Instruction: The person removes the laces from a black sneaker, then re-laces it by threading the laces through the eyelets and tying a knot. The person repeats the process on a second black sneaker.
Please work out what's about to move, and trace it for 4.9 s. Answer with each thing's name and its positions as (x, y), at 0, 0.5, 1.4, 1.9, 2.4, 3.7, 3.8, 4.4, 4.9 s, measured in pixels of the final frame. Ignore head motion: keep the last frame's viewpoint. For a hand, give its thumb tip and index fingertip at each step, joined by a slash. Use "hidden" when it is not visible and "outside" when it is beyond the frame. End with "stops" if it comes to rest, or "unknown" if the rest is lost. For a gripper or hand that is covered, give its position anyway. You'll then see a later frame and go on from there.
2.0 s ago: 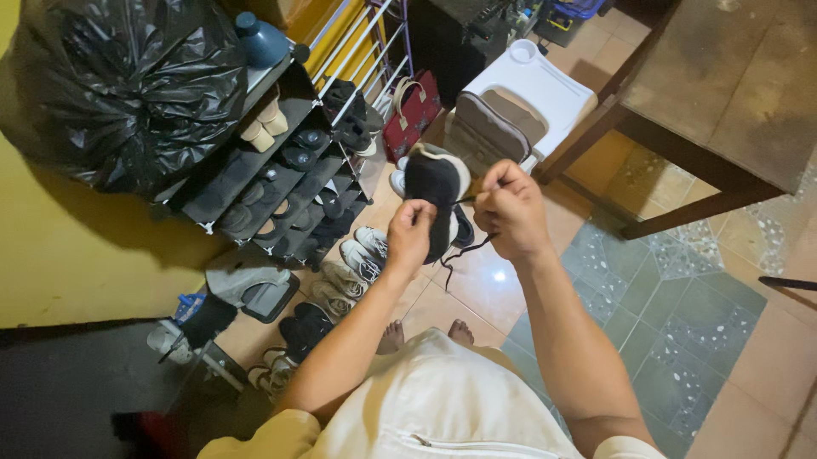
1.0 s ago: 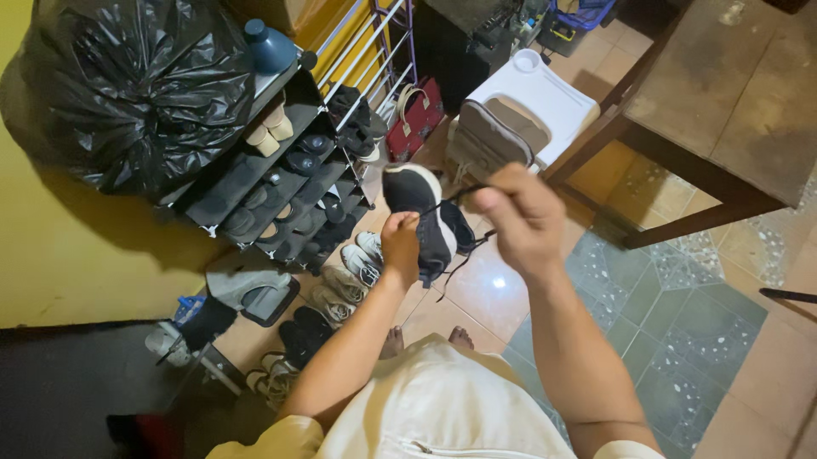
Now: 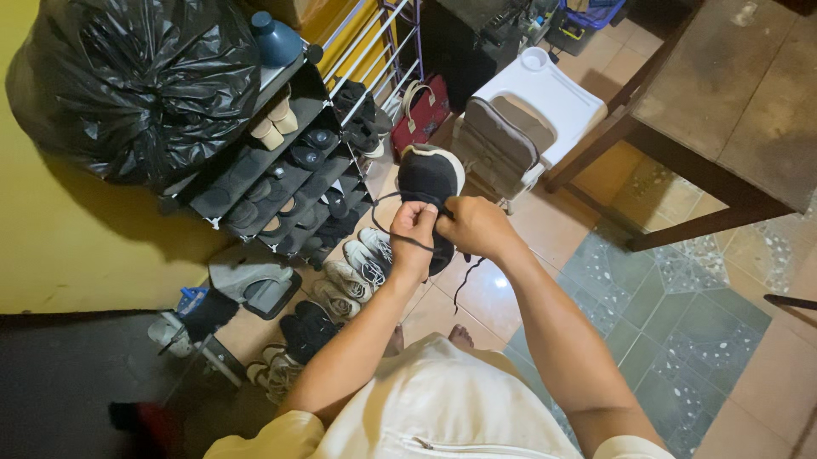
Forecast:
black sneaker with white sole: (428, 198) (412, 224) (401, 206) (438, 220) (445, 215) (432, 203) (422, 205) (418, 188) (429, 183)
black shoelace: (428, 223) (555, 173) (459, 290) hidden hidden (473, 267) (467, 254) (464, 187) (431, 196)
left hand: (432, 206)/(433, 209) (411, 224)/(412, 225) (395, 200)/(397, 203) (435, 244)/(411, 233) (436, 251)/(426, 236) (455, 245)/(433, 204) (472, 246)/(457, 217) (421, 199)/(442, 192) (412, 174)/(427, 181)
right hand: (440, 217)/(453, 218) (614, 154)/(611, 136) (422, 253)/(438, 231) (460, 229)/(468, 225) (468, 225)/(472, 219) (449, 213)/(446, 216) (448, 201)/(442, 203) (477, 130)/(470, 130) (442, 201)/(444, 199)

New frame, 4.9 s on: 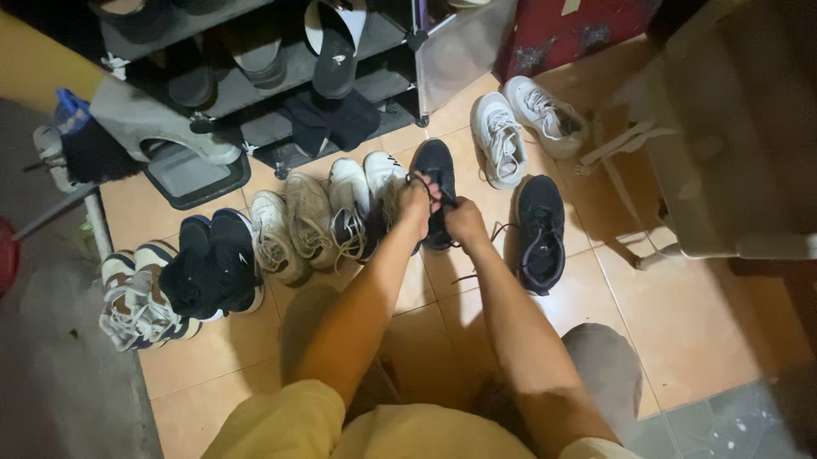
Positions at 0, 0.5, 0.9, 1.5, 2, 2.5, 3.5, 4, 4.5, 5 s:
black sneaker with white sole: (434, 185) (417, 168) (399, 174) (391, 184) (380, 194) (381, 202) (410, 215) stops
black sneaker with white sole: (540, 233) (540, 233) (540, 233) (540, 233) (497, 212) (493, 214) (513, 169) hidden hidden hidden
left hand: (418, 174)/(432, 183) (424, 186)/(419, 191) (427, 201)/(424, 208) (414, 202)/(410, 210) (407, 219)/(396, 227) (397, 233)/(390, 226) (413, 215)/(455, 225) (432, 237)/(455, 211) (421, 235)/(449, 216) (429, 225)/(454, 213)
right hand: (445, 204)/(447, 203) (417, 233)/(422, 211) (414, 239)/(420, 220) (392, 241)/(408, 212) (498, 246)/(520, 234) (499, 246)/(505, 237) (487, 225)/(506, 197) (479, 236)/(486, 218) (513, 243)/(511, 235) (480, 239)/(484, 214)

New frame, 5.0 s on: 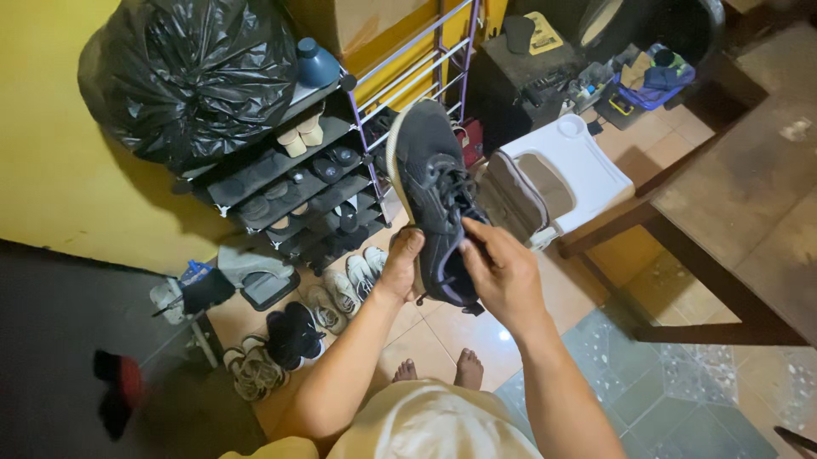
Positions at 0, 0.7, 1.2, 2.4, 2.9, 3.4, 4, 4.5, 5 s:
black sneaker with white sole: (435, 200) (438, 178) (434, 182) (434, 170) (447, 177) (443, 172) (420, 162) (430, 164) (434, 168)
left hand: (417, 234)/(443, 223) (421, 212)/(444, 196) (410, 206)/(442, 203) (404, 194)/(437, 184) (422, 201)/(456, 190) (429, 194)/(440, 181) (402, 191)/(420, 171) (401, 195)/(432, 170) (404, 198)/(431, 174)
right hand: (464, 249)/(469, 225) (468, 225)/(462, 211) (476, 230)/(465, 214) (475, 240)/(471, 238) (485, 205)/(488, 201) (494, 191)/(501, 192) (503, 176)/(500, 179) (488, 184)/(497, 183) (493, 204)/(486, 201)

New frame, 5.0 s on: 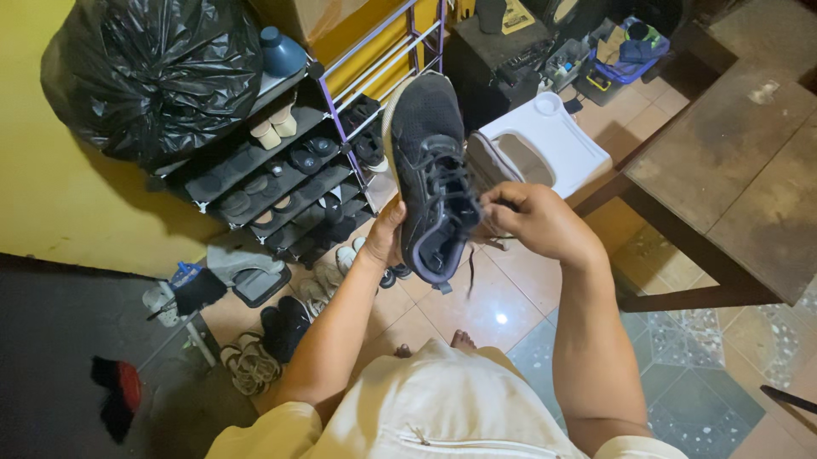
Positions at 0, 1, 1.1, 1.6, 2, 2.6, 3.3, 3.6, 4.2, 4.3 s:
black sneaker with white sole: (431, 176) (425, 165) (433, 166) (441, 172) (442, 166) (453, 170) (445, 177) (455, 184) (431, 182) (432, 182)
left hand: (400, 205)/(428, 182) (398, 197)/(434, 172) (405, 199)/(435, 174) (415, 204)/(440, 179) (418, 201)/(443, 175) (433, 205)/(446, 183) (426, 209)/(440, 188) (435, 215)/(442, 188) (413, 211)/(425, 186) (414, 207)/(431, 186)
right hand: (488, 212)/(481, 210) (493, 203)/(496, 197) (484, 207)/(489, 188) (482, 204)/(480, 195) (533, 185)/(537, 189) (547, 179)/(545, 183) (554, 191)/(548, 189) (484, 207)/(506, 195) (555, 192)/(554, 193) (568, 185)/(563, 188)

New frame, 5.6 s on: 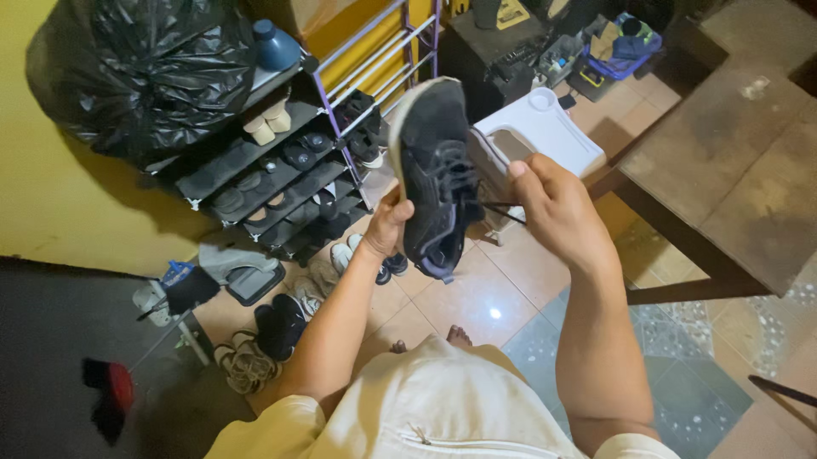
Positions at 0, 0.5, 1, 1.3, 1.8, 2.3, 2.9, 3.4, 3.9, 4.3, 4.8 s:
black sneaker with white sole: (434, 176) (422, 170) (411, 162) (420, 170) (414, 166) (424, 167) (419, 164) (431, 167) (430, 167) (434, 166) (438, 161)
left hand: (410, 207)/(430, 178) (401, 202)/(419, 179) (389, 193)/(424, 173) (398, 203)/(430, 178) (387, 197)/(424, 177) (397, 197)/(431, 176) (401, 203)/(422, 174) (413, 205)/(423, 175) (411, 205)/(427, 179) (418, 205)/(424, 180) (421, 196)/(423, 172)
right hand: (512, 177)/(516, 192) (531, 172)/(525, 175) (479, 196)/(472, 176) (465, 217)/(460, 206) (482, 188)/(478, 177) (528, 167)/(530, 163) (459, 216)/(456, 207) (439, 212)/(460, 189) (459, 199)/(463, 195) (471, 186)/(475, 191) (496, 186)/(498, 190)

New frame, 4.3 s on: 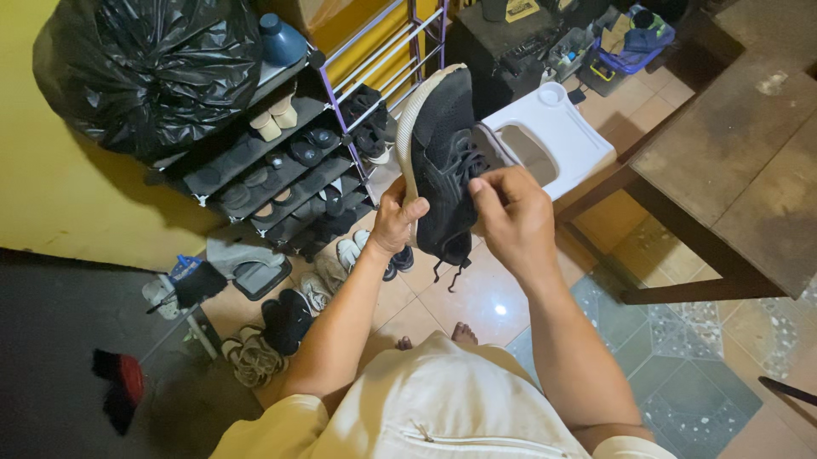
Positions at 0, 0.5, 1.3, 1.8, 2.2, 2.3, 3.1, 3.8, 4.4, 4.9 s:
black sneaker with white sole: (440, 163) (444, 158) (451, 156) (455, 162) (454, 162) (453, 162) (461, 179) (448, 174) (460, 198) (419, 186)
left hand: (424, 203)/(430, 177) (427, 193)/(429, 169) (432, 193)/(431, 166) (435, 196)/(438, 166) (436, 192)/(443, 169) (433, 193)/(443, 171) (442, 205)/(441, 178) (430, 204)/(435, 179) (442, 220)/(437, 186) (403, 208)/(409, 192)
right hand: (479, 185)/(483, 189) (504, 185)/(506, 189) (520, 181)/(515, 173) (478, 207)/(483, 182) (488, 193)/(486, 181) (484, 196)/(485, 183) (494, 206)/(502, 208) (554, 161)/(548, 169) (474, 230)/(495, 226) (512, 216)/(520, 225)

